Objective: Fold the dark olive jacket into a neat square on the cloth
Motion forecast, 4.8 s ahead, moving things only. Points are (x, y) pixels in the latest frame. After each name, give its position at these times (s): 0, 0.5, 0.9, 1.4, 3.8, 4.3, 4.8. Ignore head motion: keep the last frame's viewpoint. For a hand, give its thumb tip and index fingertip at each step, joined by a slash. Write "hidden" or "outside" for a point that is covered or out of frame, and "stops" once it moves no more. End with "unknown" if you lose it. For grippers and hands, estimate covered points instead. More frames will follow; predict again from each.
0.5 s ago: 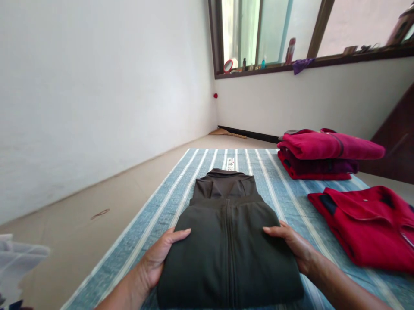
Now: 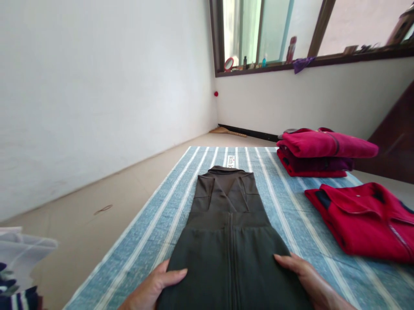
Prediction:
dark olive jacket: (231, 245) (231, 247) (231, 248) (230, 243) (221, 211) (222, 212) (223, 216)
left hand: (188, 270)/(192, 257) (187, 269)/(192, 261) (194, 233)/(191, 238) (199, 229)/(201, 229) unknown
right hand: (272, 255)/(268, 256) (274, 254)/(270, 254) (271, 254)/(267, 254) (273, 249)/(266, 253) (231, 193)/(228, 194) (238, 220)/(230, 217) (243, 220)/(236, 218)

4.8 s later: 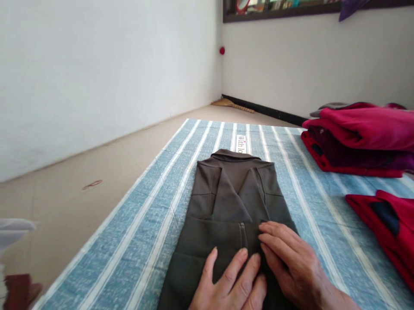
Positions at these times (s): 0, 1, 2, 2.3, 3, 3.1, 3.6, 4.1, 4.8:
dark olive jacket: (235, 234) (242, 264) (246, 288) (240, 279) (236, 274) (236, 269) (236, 266) (237, 272) (239, 265)
right hand: (269, 246)/(257, 240) (278, 234)/(270, 228) (227, 231)/(220, 221) (221, 233)/(221, 230) (211, 221)/(214, 225) (212, 219)/(211, 221) (224, 224)/(210, 227) (224, 224)/(219, 228) (221, 224)/(221, 224)

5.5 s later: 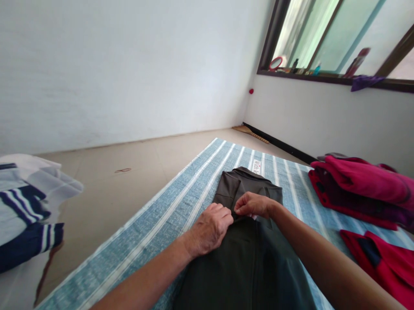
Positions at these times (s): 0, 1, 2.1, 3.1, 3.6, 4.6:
dark olive jacket: (248, 248) (248, 251) (249, 256) (245, 258) (247, 256) (245, 260)
left hand: (228, 225)/(229, 229) (226, 218)/(227, 217) (231, 217)/(227, 211) (226, 212)/(225, 208) (224, 208)/(225, 204) (216, 221)/(225, 215)
right hand: (237, 215)/(239, 216) (247, 218)/(245, 222) (245, 216)/(242, 222) (216, 266)/(219, 229) (215, 264)/(218, 227) (213, 268)/(215, 233)

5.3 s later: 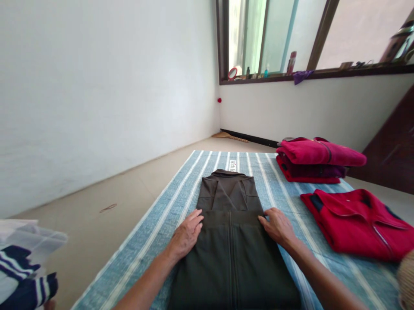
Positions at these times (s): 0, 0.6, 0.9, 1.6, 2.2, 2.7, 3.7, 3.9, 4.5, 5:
left hand: (200, 223)/(205, 218) (202, 227)/(205, 215) (202, 227)/(205, 216) (184, 240)/(197, 227) (186, 272)/(185, 269) (187, 271)/(175, 282) (180, 241)/(192, 228) (185, 233)/(201, 222) (189, 237)/(202, 219) (192, 243)/(201, 218)
right hand: (261, 215)/(263, 219) (265, 217)/(266, 221) (267, 216)/(266, 214) (288, 259)/(276, 245) outside/(243, 284) (231, 302)/(220, 280) (238, 304)/(230, 288) (250, 293)/(240, 282) (288, 287)/(271, 264) (287, 277)/(271, 257)

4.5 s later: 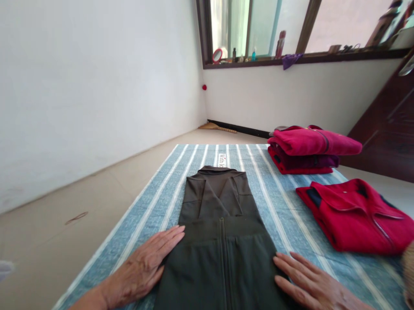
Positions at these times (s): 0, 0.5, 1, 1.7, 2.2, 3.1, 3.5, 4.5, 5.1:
dark olive jacket: (222, 243) (222, 243) (222, 243) (222, 243) (222, 243) (224, 246) (224, 239) (224, 215) (222, 219)
left hand: (170, 259)/(186, 235) (175, 266)/(185, 233) (177, 255)/(188, 231) (177, 249)/(187, 230) (179, 251)/(188, 230) (177, 250)/(187, 229) (177, 247)/(190, 232) unknown
right hand: outside/(274, 285) (293, 298)/(273, 275) (293, 295)/(270, 269) outside/(278, 288) (290, 292)/(271, 271) (267, 240)/(252, 226) (266, 247)/(250, 228) (250, 203)/(255, 209) (250, 208)/(253, 214)

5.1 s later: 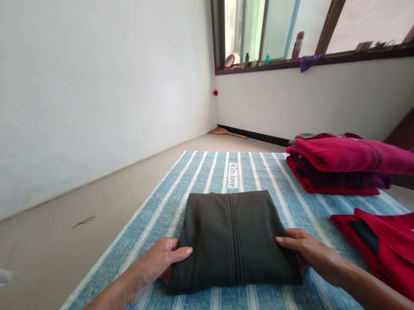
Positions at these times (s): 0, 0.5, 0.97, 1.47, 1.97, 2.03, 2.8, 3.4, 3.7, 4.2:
dark olive jacket: (233, 241) (233, 240) (232, 238) (233, 241) (233, 242) (233, 242) (240, 308) outside outside outside
right hand: (273, 240)/(278, 248) (275, 235)/(276, 242) (279, 237)/(279, 233) (272, 208)/(277, 218) (263, 198)/(269, 204) (263, 199)/(268, 204) (337, 305)/(324, 309) outside outside outside

